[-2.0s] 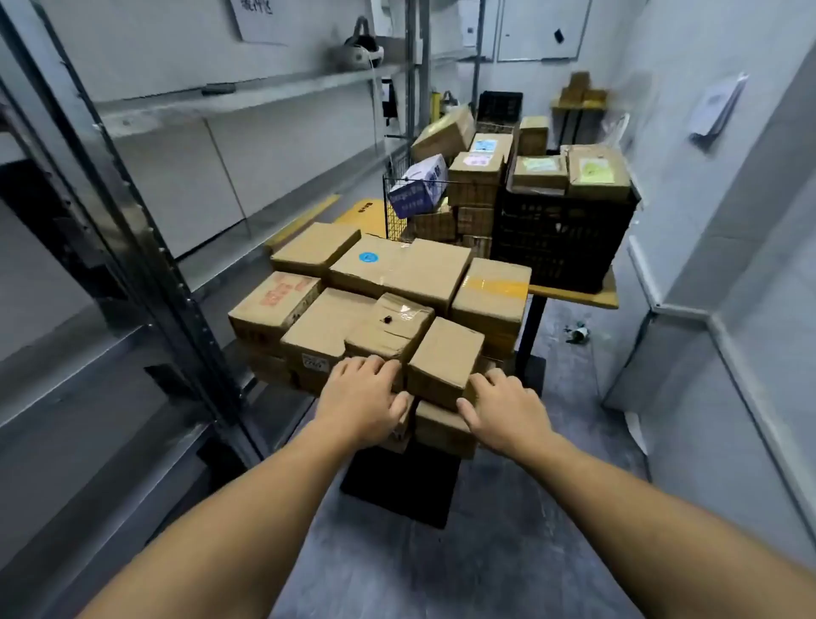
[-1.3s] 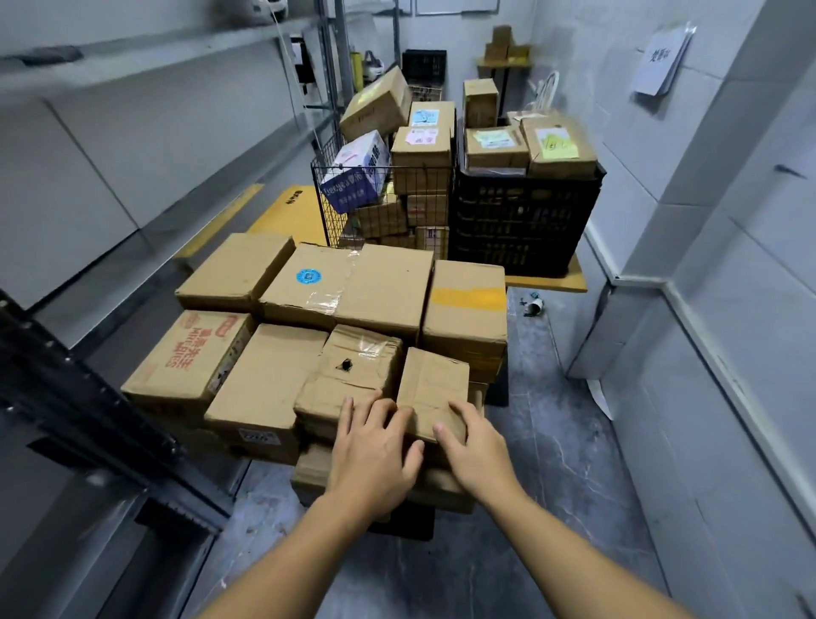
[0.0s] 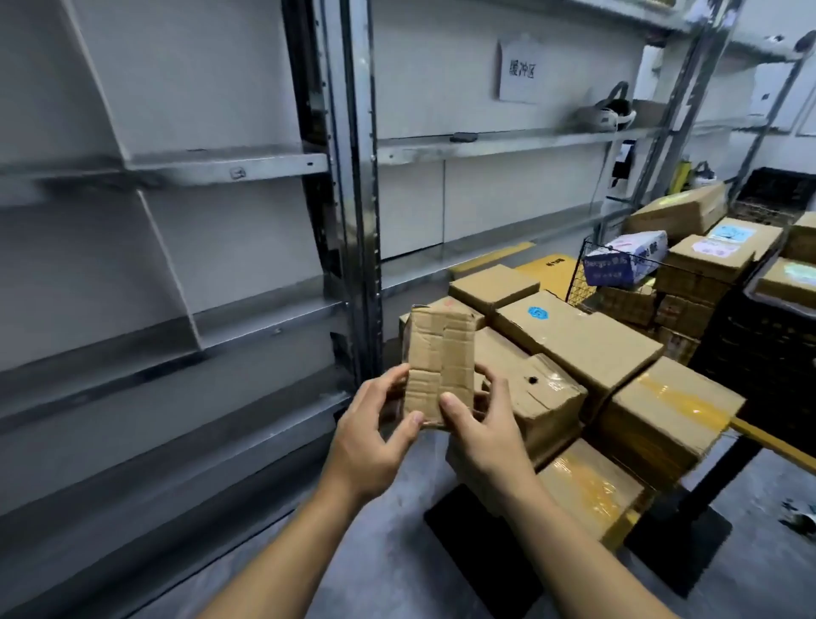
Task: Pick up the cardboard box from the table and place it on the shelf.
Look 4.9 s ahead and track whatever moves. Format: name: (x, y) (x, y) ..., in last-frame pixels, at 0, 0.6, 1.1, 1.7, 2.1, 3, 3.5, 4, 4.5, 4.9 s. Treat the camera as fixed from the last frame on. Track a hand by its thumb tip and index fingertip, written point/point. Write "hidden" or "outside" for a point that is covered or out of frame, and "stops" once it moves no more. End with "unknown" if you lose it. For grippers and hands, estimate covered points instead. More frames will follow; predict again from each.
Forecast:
small cardboard box with white label: (440, 365) outside outside outside (170, 286) (232, 274) (227, 274) (225, 290) stops
left hand: (419, 413)/(410, 366) outside outside outside (117, 334)/(111, 307) (183, 313)/(181, 296) (208, 316)/(204, 304) (209, 317)/(205, 307) (208, 321)/(203, 310) (213, 322)/(211, 307)
right hand: (439, 395)/(460, 363) (90, 441)/(80, 401) outside (19, 377)/(28, 326) (188, 307)/(205, 271) (244, 292)/(258, 267) (236, 290)/(247, 272) (234, 308)/(244, 290) (235, 308)/(244, 287) (258, 314)/(267, 301)

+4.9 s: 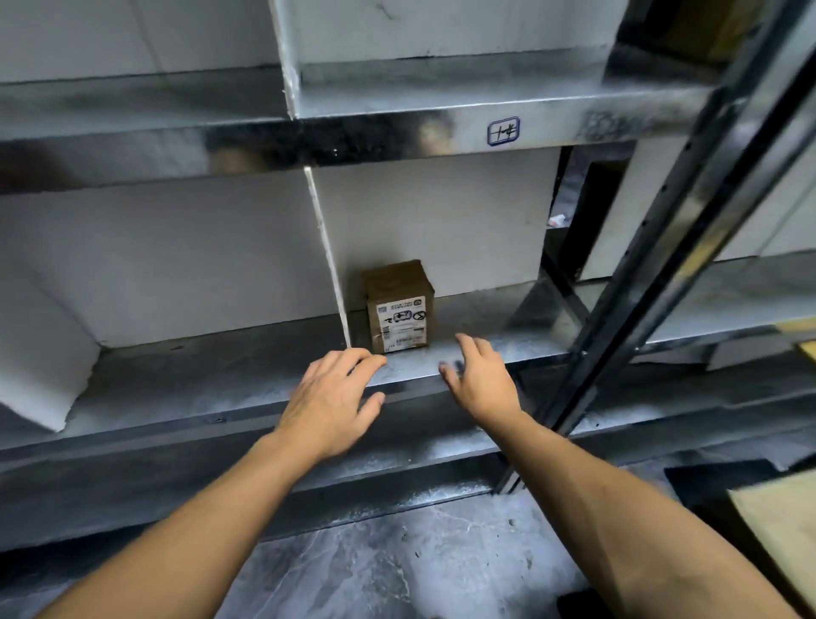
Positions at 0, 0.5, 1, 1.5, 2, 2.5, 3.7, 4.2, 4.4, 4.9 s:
creased cardboard box with a hole: hidden outside outside outside outside outside (545, 455) (465, 387) (493, 363) (532, 277)
left hand: (379, 394)/(380, 359) (484, 470)/(495, 420) outside outside outside outside (485, 497)/(473, 422) (430, 426)/(417, 361) (457, 408)/(447, 344) (480, 318)/(473, 289)
right hand: (442, 364)/(457, 338) (549, 500)/(578, 489) outside outside outside unknown

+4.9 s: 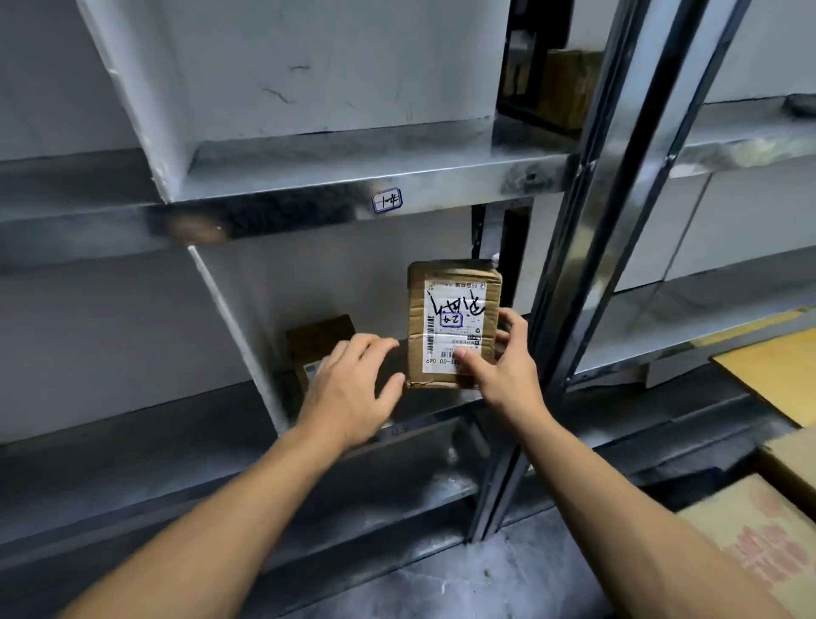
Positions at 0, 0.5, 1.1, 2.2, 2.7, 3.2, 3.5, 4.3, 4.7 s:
creased cardboard box with a hole: (453, 324) (427, 313) (427, 330) stops
left hand: (399, 373)/(393, 343) (380, 377)/(370, 348) (379, 391)/(368, 365) (459, 489)/(468, 441) outside outside outside outside outside
right hand: (455, 350)/(491, 310) (431, 332)/(455, 303) (435, 360)/(453, 325) (517, 506)/(543, 491) outside outside outside outside outside

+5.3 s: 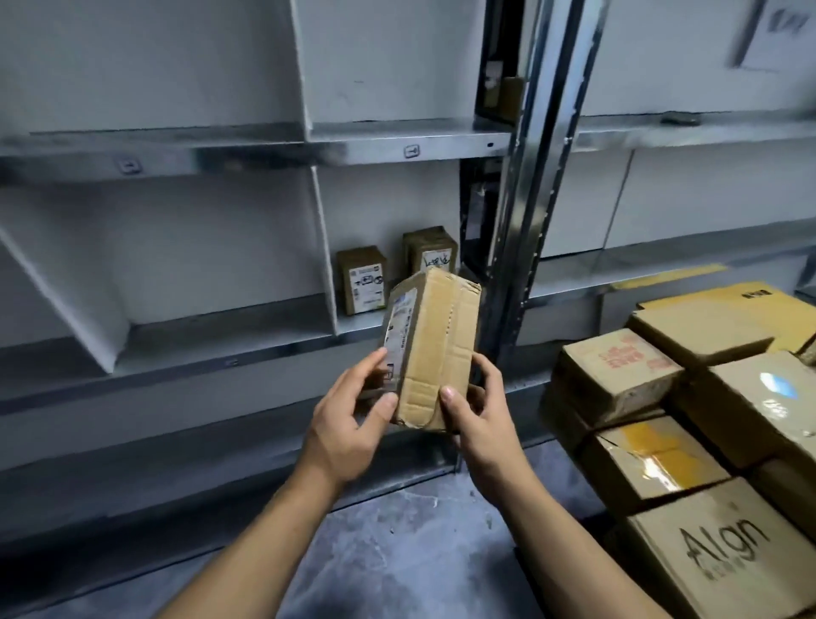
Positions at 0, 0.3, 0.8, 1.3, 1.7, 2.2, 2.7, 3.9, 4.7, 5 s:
plain cardboard box with blue-topped label: (431, 348) (290, 380) (107, 424) outside outside outside outside outside outside outside
left hand: (392, 396)/(387, 350) (223, 458)/(211, 407) outside outside outside outside outside outside outside outside
right hand: (440, 390)/(460, 354) (310, 433)/(327, 387) (107, 473)/(129, 423) outside outside outside outside outside outside outside

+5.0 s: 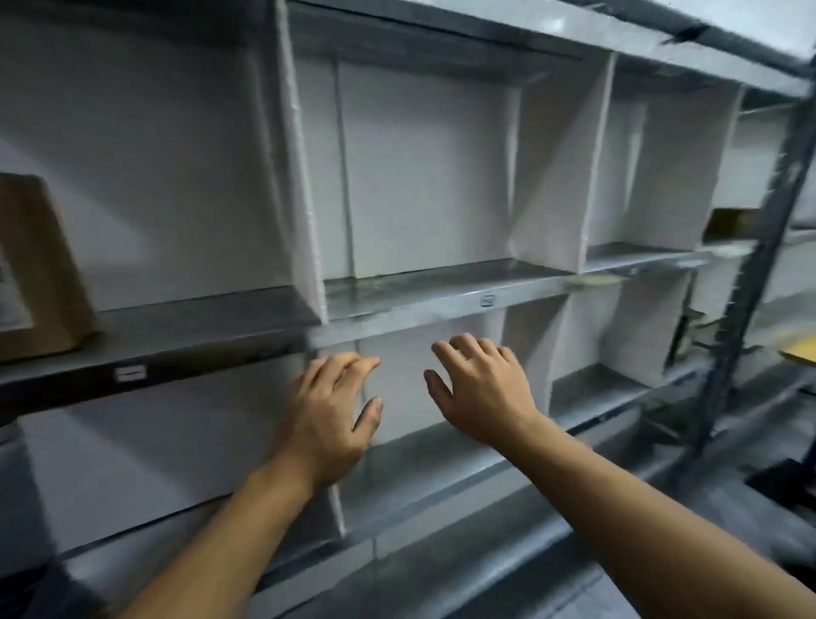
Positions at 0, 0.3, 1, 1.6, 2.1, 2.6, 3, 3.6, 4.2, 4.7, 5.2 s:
left hand: (376, 399)/(370, 363) (636, 402)/(620, 371) outside outside outside outside outside outside outside outside outside
right hand: (429, 373)/(441, 357) (687, 399)/(691, 380) outside outside outside outside outside outside outside outside outside

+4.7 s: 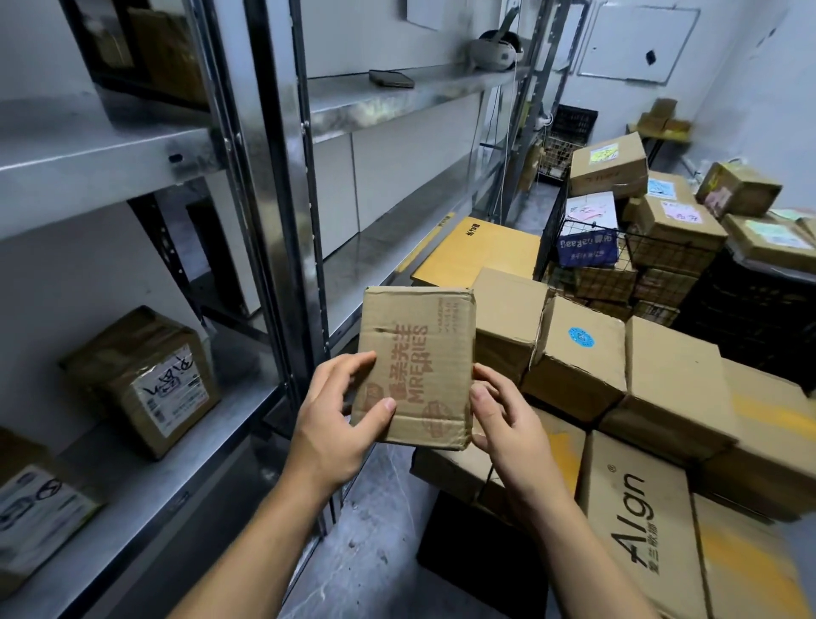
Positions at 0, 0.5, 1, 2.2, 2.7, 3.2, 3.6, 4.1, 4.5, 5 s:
cardboard box with red print: (416, 366) (432, 355) (482, 407) hidden hidden hidden hidden hidden hidden hidden
left hand: (391, 402)/(378, 352) (390, 394)/(378, 346) (479, 475)/(447, 406) unknown
right hand: (467, 389)/(468, 364) (480, 388)/(469, 366) (533, 433)/(525, 394) unknown

